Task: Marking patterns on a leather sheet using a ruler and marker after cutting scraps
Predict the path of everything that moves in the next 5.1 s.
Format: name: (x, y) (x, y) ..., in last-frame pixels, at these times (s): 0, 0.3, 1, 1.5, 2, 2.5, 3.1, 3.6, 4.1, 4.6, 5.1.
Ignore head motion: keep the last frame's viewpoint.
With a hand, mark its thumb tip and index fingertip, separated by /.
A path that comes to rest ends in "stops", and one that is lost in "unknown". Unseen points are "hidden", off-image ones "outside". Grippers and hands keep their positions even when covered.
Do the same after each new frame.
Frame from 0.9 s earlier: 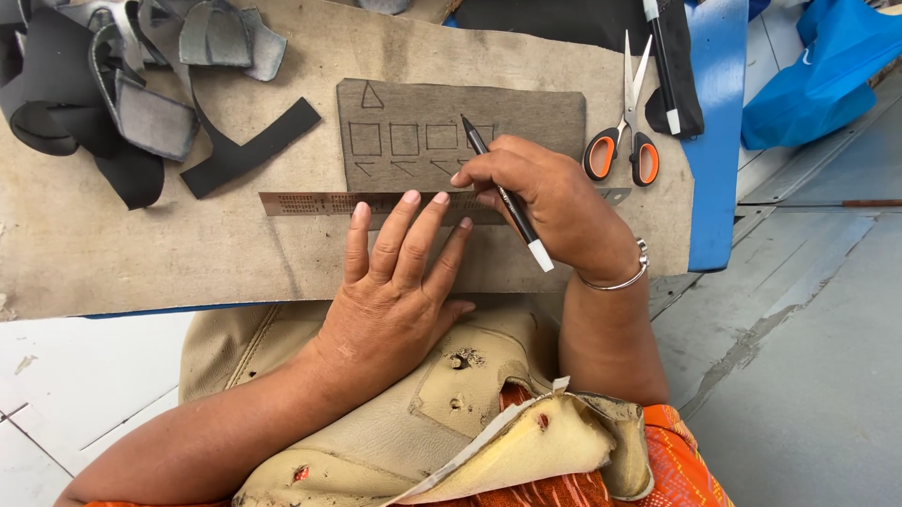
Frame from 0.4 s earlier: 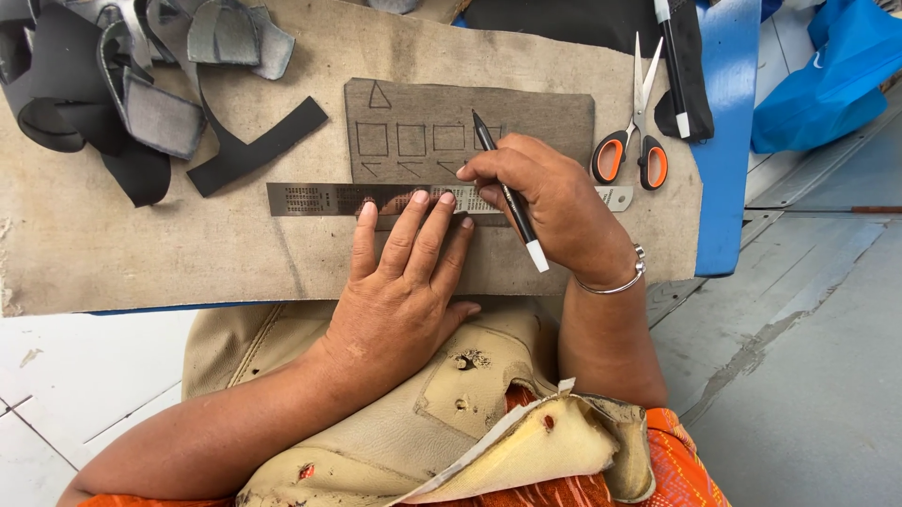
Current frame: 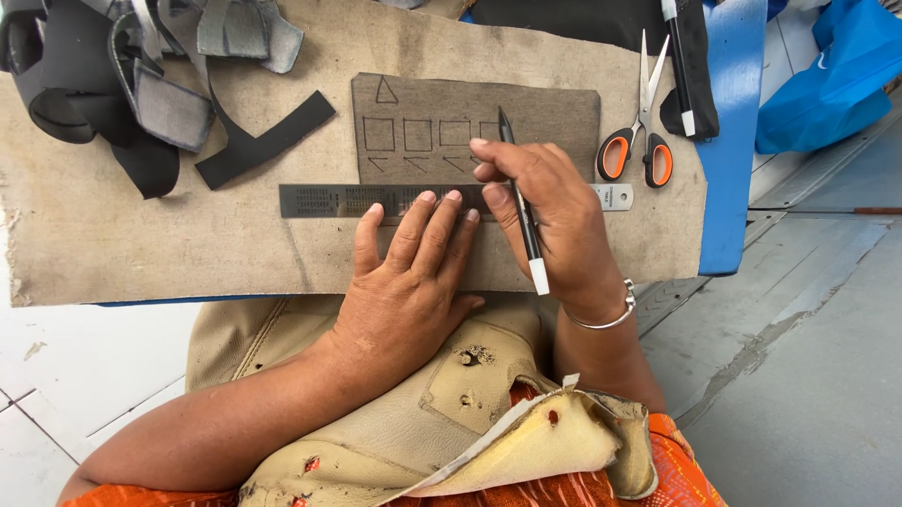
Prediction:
steel ruler: (455, 199) (457, 201) (455, 198) (455, 198) (455, 198) (418, 200) (394, 191) (468, 130) (440, 162) (431, 190) (432, 188)
black marker with white end: (523, 201) (505, 217) (479, 185) (456, 184) (459, 183) (534, 211) (489, 241) (555, 219) (553, 205) (524, 199) (613, 173)
brown leather sheet with drawn shapes: (476, 145) (476, 145) (476, 145) (476, 145) (476, 145) (476, 145) (476, 145) (475, 168) (460, 199) (452, 213) (452, 213)
left hand: (478, 298)/(471, 215) (479, 298)/(467, 218) (471, 292)/(457, 212) (463, 279)/(463, 214) (459, 279)/(464, 214) (460, 293)/(427, 211) (386, 234)/(379, 211) (404, 228)/(390, 201) (433, 300)/(438, 253) (477, 304)/(462, 213) (489, 292)/(464, 201)
right hand: (490, 185)/(479, 149) (476, 211)/(465, 174) (431, 185)/(419, 176) (413, 185)/(401, 177) (414, 186)/(405, 176) (500, 200)/(494, 147) (474, 250)/(464, 203) (498, 214)/(504, 178) (528, 192)/(503, 169) (497, 188)/(473, 176) (579, 153)/(556, 123)

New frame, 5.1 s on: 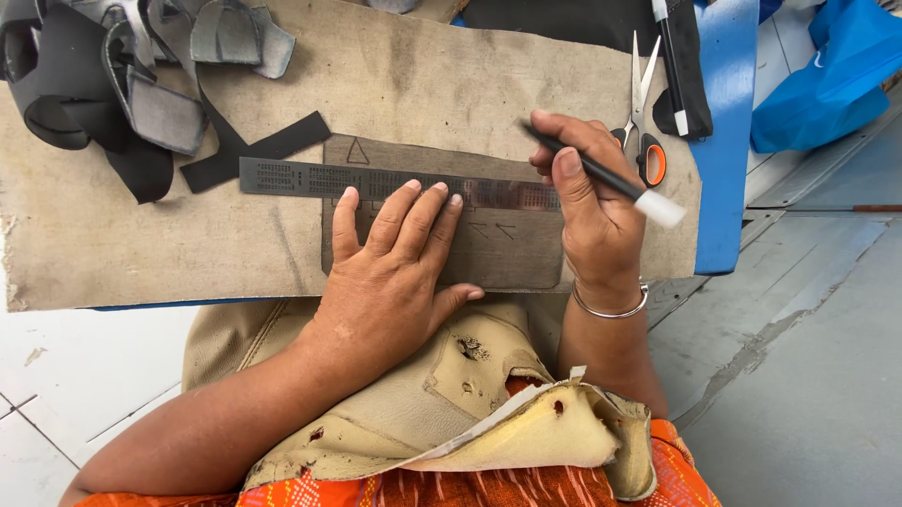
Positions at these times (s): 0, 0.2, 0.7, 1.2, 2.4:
black marker with white end: (600, 170) (589, 174) (512, 162) (459, 162) (496, 170)
right hand: (565, 151)/(543, 122) (545, 157)/(528, 139) (485, 161)/(474, 142) (437, 167)/(429, 152) (472, 170)/(465, 161)

